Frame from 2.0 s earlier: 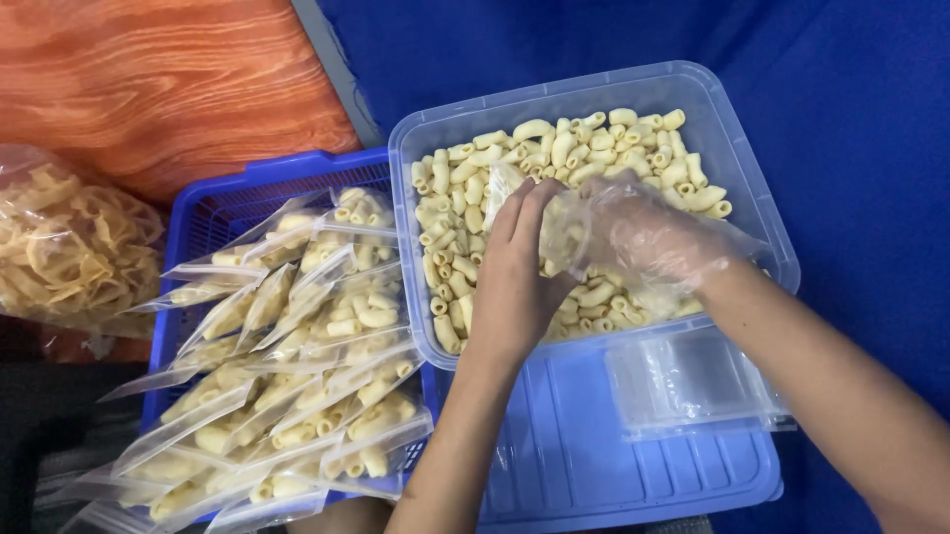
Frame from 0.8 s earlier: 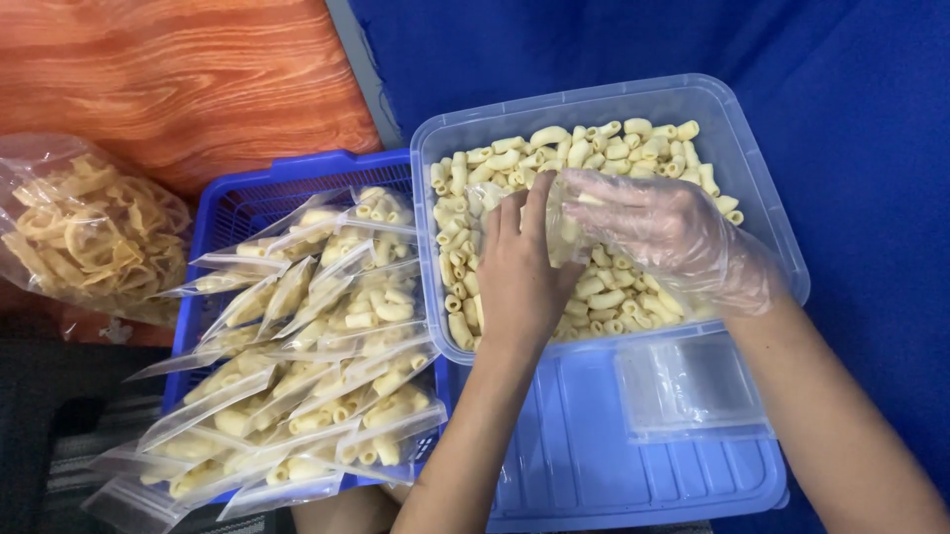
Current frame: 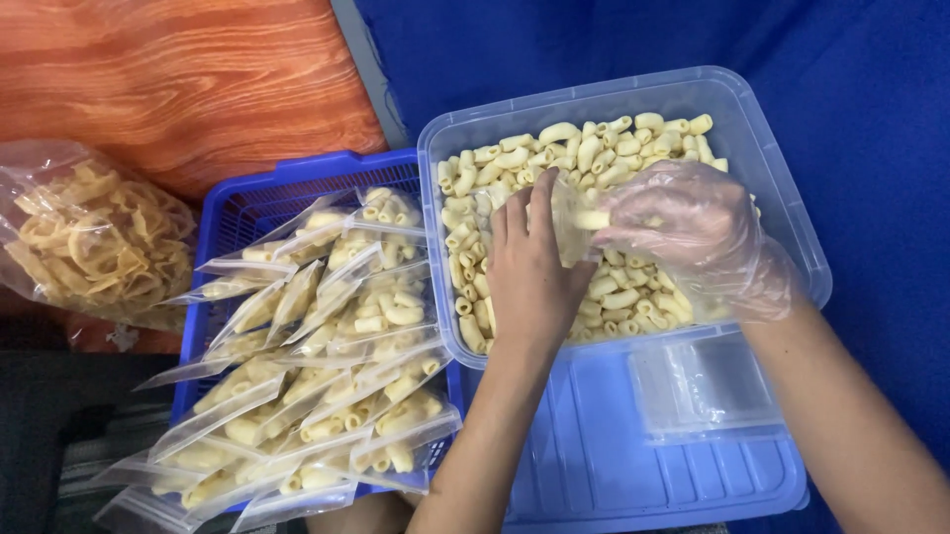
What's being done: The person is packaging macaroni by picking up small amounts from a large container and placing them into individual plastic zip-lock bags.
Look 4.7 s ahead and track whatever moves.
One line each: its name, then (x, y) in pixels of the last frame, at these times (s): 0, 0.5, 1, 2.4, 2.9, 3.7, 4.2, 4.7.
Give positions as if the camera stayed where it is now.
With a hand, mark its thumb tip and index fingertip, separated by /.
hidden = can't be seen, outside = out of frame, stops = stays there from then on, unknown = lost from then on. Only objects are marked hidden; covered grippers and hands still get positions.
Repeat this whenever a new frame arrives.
small clear zip-lock bag of macaroni: (558, 217) (559, 220) (565, 223) (569, 225) (576, 226) (574, 223) stops
left hand: (587, 263)/(545, 173) (589, 263)/(547, 171) (590, 264)/(551, 175) (594, 273)/(562, 175) (616, 272)/(567, 173) (631, 248)/(554, 169) (618, 259)/(555, 170) (628, 252)/(550, 168)
right hand: (589, 234)/(608, 220) (603, 273)/(576, 207) (594, 247)/(564, 222) (595, 251)/(597, 238) (602, 232)/(603, 211) (616, 218)/(603, 179) (620, 200)/(615, 171) (591, 221)/(601, 197)

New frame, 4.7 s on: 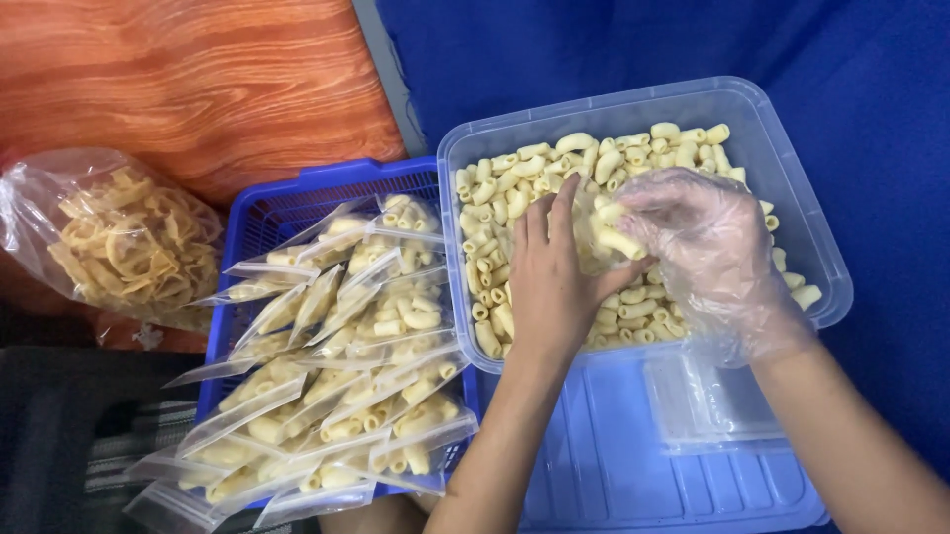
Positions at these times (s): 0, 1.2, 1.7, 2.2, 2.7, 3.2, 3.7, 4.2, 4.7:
small clear zip-lock bag of macaroni: (588, 230) (588, 236) (591, 234) (595, 236) (603, 243) (610, 244) (626, 251) stops
left hand: (648, 259)/(571, 176) (633, 289)/(577, 193) (634, 279)/(585, 188) (643, 280)/(603, 188) (640, 279)/(620, 191) (650, 297)/(631, 193) (637, 297)/(651, 207) (626, 273)/(636, 202) (622, 300)/(638, 195)
right hand: (612, 228)/(622, 205) (620, 229)/(618, 213) (637, 252)/(627, 222) (625, 283)/(614, 242) (616, 291)/(617, 246) (638, 281)/(643, 229) (625, 319)/(629, 218) (598, 320)/(611, 208) (595, 328)/(618, 218)

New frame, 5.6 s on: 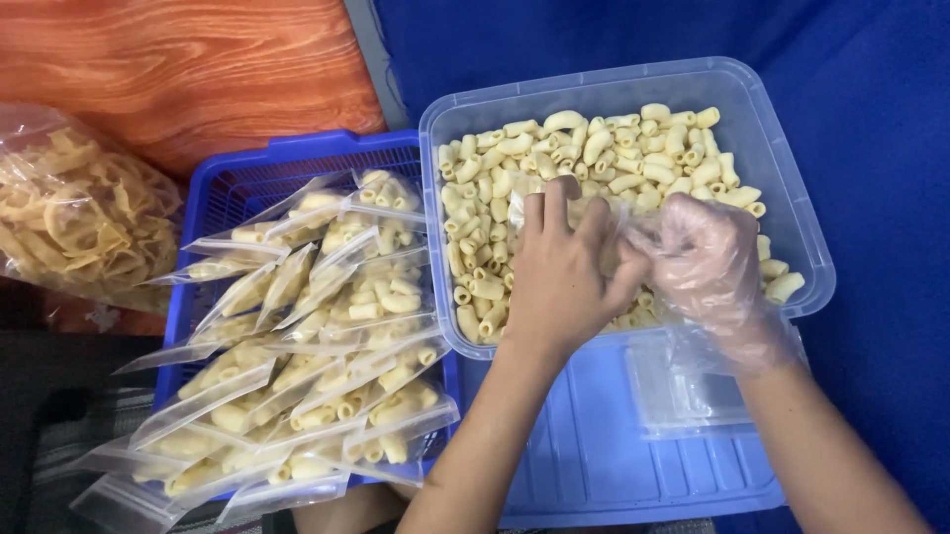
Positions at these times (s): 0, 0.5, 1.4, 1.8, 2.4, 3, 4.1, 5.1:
small clear zip-lock bag of macaroni: (591, 223) (569, 204) (557, 190) (625, 202) (586, 241) (576, 222) (591, 213) (580, 207)
small handful of macaroni: hidden hidden hidden hidden hidden hidden (644, 171) (615, 161)
left hand: (635, 253)/(602, 229) (617, 247)/(606, 244) (647, 254)/(628, 252) (638, 264)/(574, 145) (632, 293)/(614, 176) (644, 237)/(569, 161) (647, 236)/(572, 164) (639, 232)/(551, 158)
right hand: (619, 231)/(679, 246) (638, 216)/(632, 208) (609, 253)/(601, 207) (639, 208)/(648, 199) (618, 260)/(613, 221) (579, 215)/(606, 209) (654, 143)/(615, 142) (634, 158)/(592, 118)

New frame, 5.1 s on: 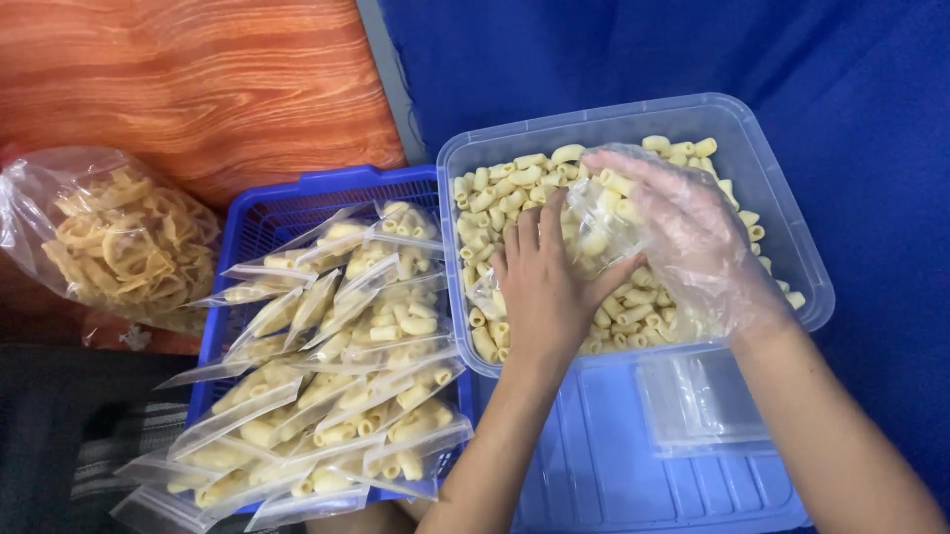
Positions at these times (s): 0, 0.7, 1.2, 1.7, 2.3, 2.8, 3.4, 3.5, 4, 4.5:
small clear zip-lock bag of macaroni: (588, 234) (586, 238) (587, 243) (591, 257) (602, 198) (589, 230) (588, 242) (585, 243) (582, 245) (590, 246)
small handful of macaroni: (617, 193) (604, 211) hidden hidden hidden hidden hidden hidden hidden hidden
left hand: (644, 257)/(559, 190) (643, 258)/(561, 193) (645, 260)/(562, 194) (631, 302)/(593, 191) (594, 228)/(504, 192) (627, 258)/(523, 174) (626, 260)/(572, 235) (625, 261)/(574, 233) (614, 245)/(579, 236) (616, 245)/(583, 225)
right hand: (633, 190)/(595, 156) (634, 216)/(612, 203) (647, 206)/(616, 201) (620, 278)/(613, 263) (670, 191)/(678, 201) (637, 220)/(618, 204) (641, 220)/(628, 206) (626, 238)/(617, 227) (623, 238)/(616, 224) (616, 248)/(620, 234)

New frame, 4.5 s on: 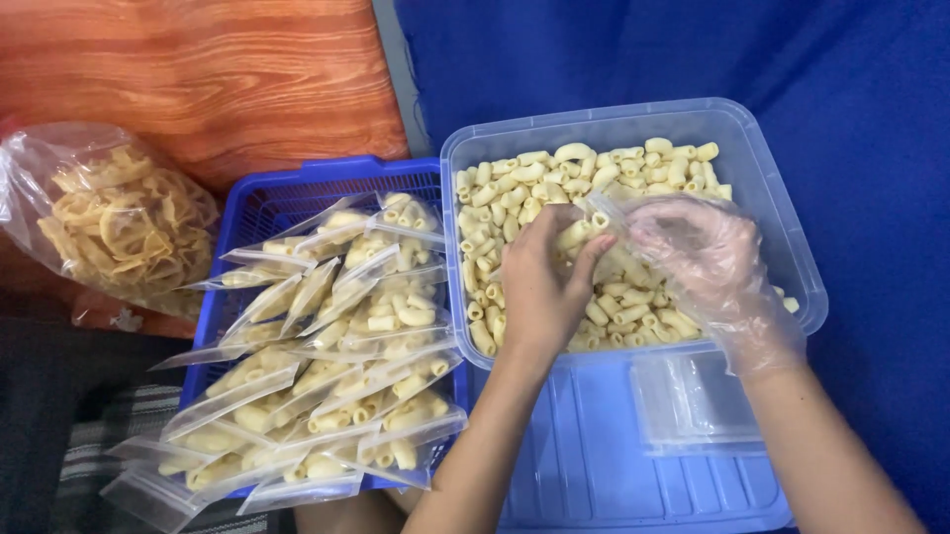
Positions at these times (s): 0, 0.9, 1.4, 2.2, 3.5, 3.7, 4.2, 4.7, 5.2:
small clear zip-lock bag of macaroni: (591, 240) (593, 236) (591, 237) (596, 240) (604, 250) (603, 251) (597, 252) (591, 264) (588, 260)
left hand: (617, 240)/(584, 220) (599, 228)/(576, 211) (585, 221)/(569, 211) (576, 217)/(591, 209) (608, 227)/(603, 230) (602, 235)/(591, 241) (592, 225)/(589, 231) (604, 234)/(599, 234) (610, 236)/(604, 232)
right hand: (617, 243)/(621, 230) (639, 224)/(636, 235) (608, 246)/(619, 224) (620, 224)/(606, 201) (594, 259)/(598, 241) (605, 246)/(621, 209) (610, 239)/(602, 239) stops

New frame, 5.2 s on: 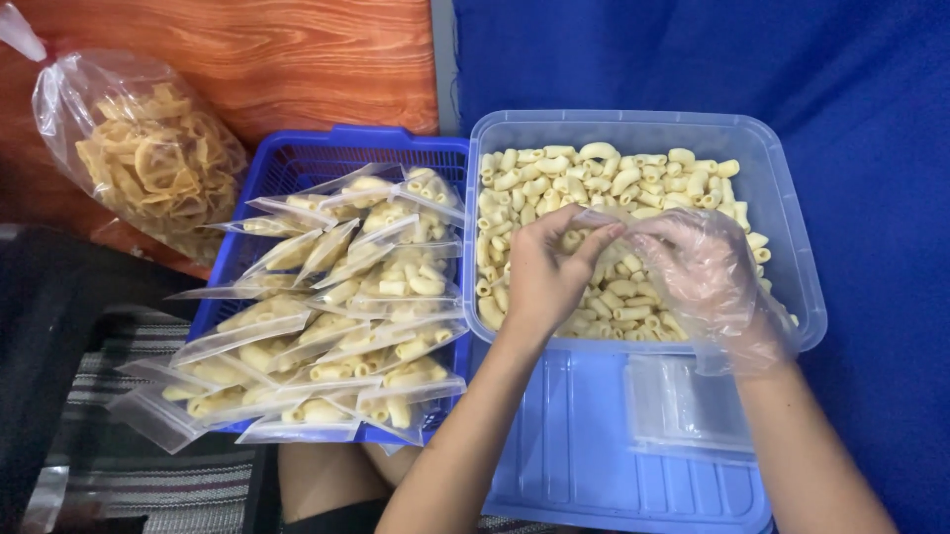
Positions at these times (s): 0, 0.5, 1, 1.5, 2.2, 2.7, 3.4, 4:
small clear zip-lock bag of macaroni: (606, 252) (606, 254) (609, 242) (595, 213) (491, 163) (381, 242) (400, 249) (400, 249)
left hand: (631, 232)/(625, 228) (612, 219)/(617, 230) (614, 220)/(601, 207) (613, 231)/(569, 221) (583, 342)/(548, 332) (556, 327)/(561, 337) (565, 333)/(561, 338) (565, 341)/(562, 337)
right hand: (634, 236)/(625, 236) (623, 229)/(623, 238) (630, 211)/(623, 215) (611, 216)/(636, 167) (497, 198)/(521, 112) (401, 247)/(407, 209) (479, 283)/(443, 240) (666, 348)/(683, 324)

